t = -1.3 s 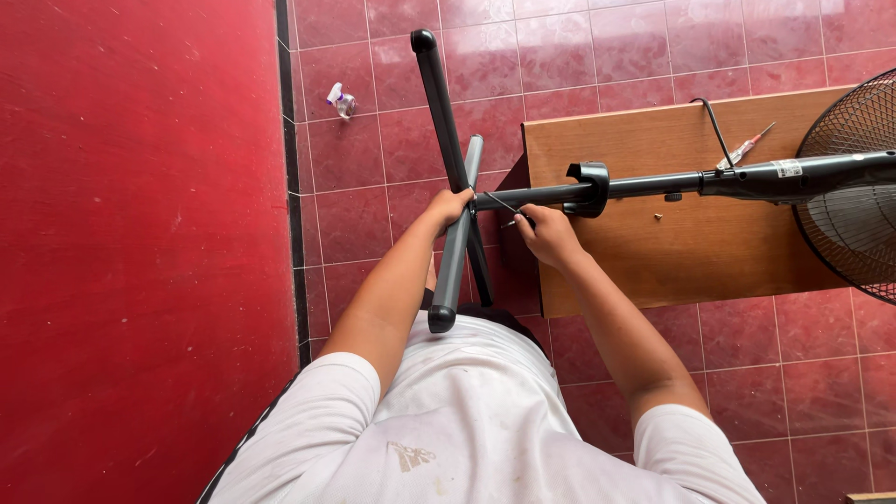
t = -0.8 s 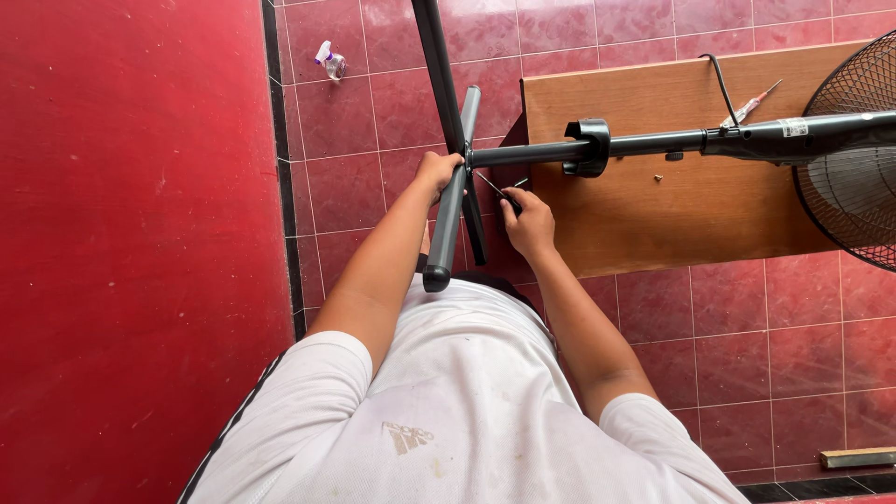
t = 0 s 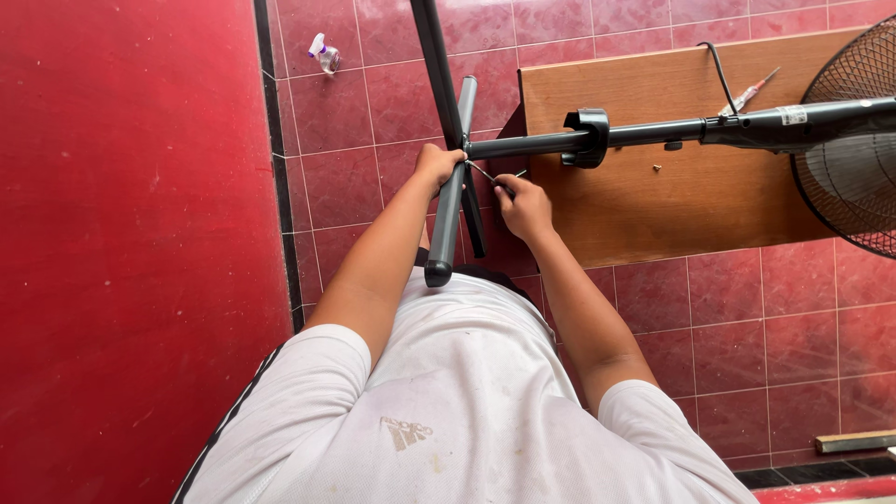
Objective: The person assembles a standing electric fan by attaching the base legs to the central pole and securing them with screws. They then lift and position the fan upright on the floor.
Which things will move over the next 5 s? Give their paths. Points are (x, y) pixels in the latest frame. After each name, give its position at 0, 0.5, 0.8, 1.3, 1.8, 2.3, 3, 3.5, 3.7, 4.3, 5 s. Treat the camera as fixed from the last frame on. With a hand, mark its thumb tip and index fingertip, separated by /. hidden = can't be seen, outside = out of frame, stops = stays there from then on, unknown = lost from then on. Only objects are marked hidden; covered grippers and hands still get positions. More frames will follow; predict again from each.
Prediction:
black standing electric fan: (759, 129) (765, 129) (767, 124) (754, 129) (749, 137) (745, 128) (733, 134) (753, 134) (757, 133) (728, 96) (624, 91)
black-handled screwdriver: (496, 182) (575, 154) (604, 167) (639, 129) (635, 123) (627, 120) (615, 199) stops
left hand: (465, 155)/(460, 164) (465, 131)/(439, 119) (526, 150)/(516, 115) (527, 154)/(531, 134) (509, 141)/(514, 110) (514, 122)/(514, 113) (524, 124)/(518, 102) (521, 113)/(515, 111) (521, 110)/(518, 109) (478, 145)/(479, 104) (389, 153)/(373, 99)
right hand: (496, 188)/(500, 181) (568, 154)/(617, 125) (599, 148)/(633, 144) (617, 124)/(615, 131) (608, 119)/(605, 123) (609, 110)/(603, 129) (655, 177)/(684, 181) (776, 109)/(750, 110) (776, 106)/(756, 107) (742, 44)/(761, 43) (581, 41)/(621, 34)

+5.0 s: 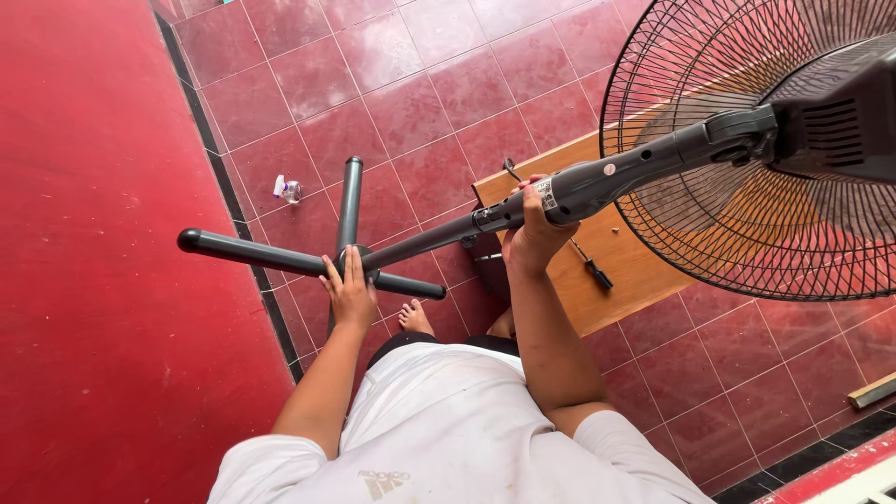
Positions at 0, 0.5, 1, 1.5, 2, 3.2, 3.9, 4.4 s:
black standing electric fan: (571, 193) (515, 208) (473, 193) (444, 241) (427, 244) (412, 253) (394, 243) (397, 235)
left hand: (380, 280)/(354, 243) (504, 251)/(482, 182) (437, 217)/(419, 196) (400, 233)/(386, 232) (395, 239)/(389, 234) (381, 246)/(381, 235) (374, 266)/(363, 251) (388, 321)/(378, 302)
right hand: (528, 187)/(558, 173) (446, 219)/(468, 201) (399, 248)/(413, 226) (363, 250)/(374, 225) (359, 259)/(367, 235) (363, 269)/(368, 244) (378, 288)/(387, 262) (404, 320)/(402, 307)

